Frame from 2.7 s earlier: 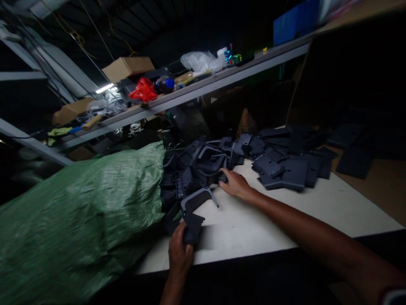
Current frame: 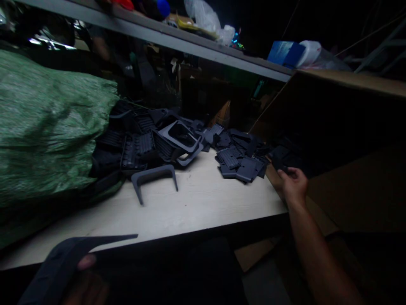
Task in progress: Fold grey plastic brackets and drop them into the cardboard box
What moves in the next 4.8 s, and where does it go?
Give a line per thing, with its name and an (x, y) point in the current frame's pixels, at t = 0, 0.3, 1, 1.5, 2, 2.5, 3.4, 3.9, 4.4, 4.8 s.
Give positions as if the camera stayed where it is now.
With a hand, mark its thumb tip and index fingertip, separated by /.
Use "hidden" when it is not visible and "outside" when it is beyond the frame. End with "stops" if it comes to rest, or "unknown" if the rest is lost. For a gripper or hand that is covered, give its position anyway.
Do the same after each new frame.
ribbed grey U-shaped plastic bracket: hidden hidden (141, 259) (126, 241) (121, 242) (120, 240) (106, 267) (124, 253) (136, 260) (107, 231)
grey plastic plate with keyhole: (280, 164) (233, 183) (205, 185) (149, 242) (142, 244) (137, 249) (121, 261) (140, 256) (140, 260) (114, 224)
right hand: (278, 170)/(285, 170) (246, 182)/(246, 182) (203, 197)/(206, 183) (147, 267)/(147, 227) (136, 274)/(137, 233) (133, 235)/(141, 223) (114, 281)/(117, 251) (154, 233)/(157, 248) (135, 225)/(160, 241) (147, 216)/(149, 225)

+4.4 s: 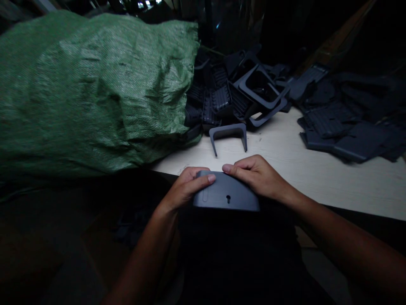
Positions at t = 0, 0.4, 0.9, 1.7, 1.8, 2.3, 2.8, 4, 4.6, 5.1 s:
ribbed grey U-shaped plastic bracket: (223, 191) (202, 164) (211, 176) (210, 182) (209, 182) (206, 189) (220, 193) (204, 181) (157, 197) hidden
grey plastic plate with keyhole: (226, 192) (206, 161) (212, 185) (216, 185) (214, 185) (211, 192) (223, 190) (207, 188) (161, 200) hidden
left hand: (217, 177)/(207, 189) (190, 165)/(194, 167) (198, 155)/(219, 159) (203, 164)/(205, 162) (201, 165)/(204, 163) (196, 165)/(202, 168) unknown
right hand: (222, 166)/(239, 185) (234, 160)/(230, 170) (217, 201)/(221, 202) (208, 197)/(209, 183) (205, 198)/(205, 182) (218, 182)/(212, 184) (220, 169)/(222, 179) (209, 184)/(202, 182) (222, 182)/(220, 171) unknown

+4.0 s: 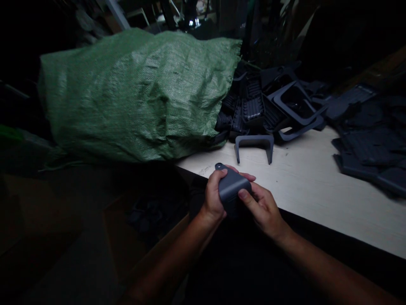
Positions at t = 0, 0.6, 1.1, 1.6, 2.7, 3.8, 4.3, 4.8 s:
ribbed grey U-shaped plastic bracket: (231, 185) (185, 190) hidden hidden hidden hidden hidden hidden
grey plastic plate with keyhole: (234, 191) (187, 194) hidden hidden hidden hidden hidden hidden
ribbed grey U-shaped plastic bracket: (254, 141) (254, 141) (254, 141) (254, 141) hidden hidden hidden (237, 212)
left hand: (226, 170)/(234, 173) (178, 177)/(187, 178) (172, 223)/(171, 224) (179, 216)/(181, 218) unknown
right hand: (238, 188)/(229, 185) (247, 189)/(245, 178) unknown

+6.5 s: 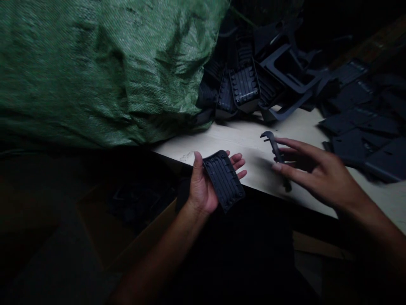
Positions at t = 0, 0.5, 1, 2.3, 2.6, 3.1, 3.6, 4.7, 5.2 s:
ribbed grey U-shaped plastic bracket: (223, 180) (222, 167) (217, 167) (219, 181) (226, 190) (233, 184) (207, 152) (209, 172) (208, 173)
grey plastic plate with keyhole: (278, 160) (236, 169) (229, 170) (230, 192) (232, 197) (236, 186) (212, 149) (215, 181) (215, 180)
left hand: (195, 150)/(229, 154) (209, 143)/(237, 147) (207, 146)/(233, 150) (220, 155)/(222, 160) (234, 178)/(215, 184) (220, 162)/(209, 176) (187, 148)/(190, 159) (206, 154)/(214, 157) (204, 155)/(212, 157)
right hand: (272, 168)/(273, 142) (228, 185)/(232, 154) (220, 191)/(223, 158) (223, 194)/(228, 188) (222, 193)/(228, 187) (232, 160)/(236, 174) (239, 155)/(234, 166) (217, 179)/(207, 171) (206, 193)/(206, 163)

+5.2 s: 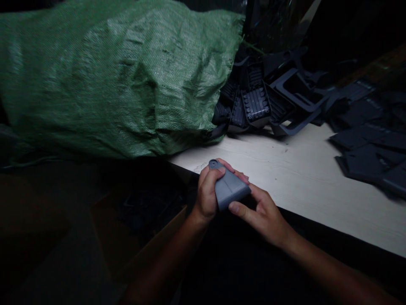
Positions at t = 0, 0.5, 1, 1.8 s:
ribbed grey U-shaped plastic bracket: (228, 186) (221, 189) (237, 204) (238, 184)
grey plastic plate with keyhole: (233, 192) (225, 195) (240, 204) (236, 190)
left hand: (224, 169)/(231, 171) (212, 163)/(219, 165) (219, 173)/(222, 186) (210, 174)/(224, 182)
right hand: (227, 204)/(225, 176) (236, 189)/(228, 195) (240, 185)/(248, 202) (239, 199)/(232, 199)

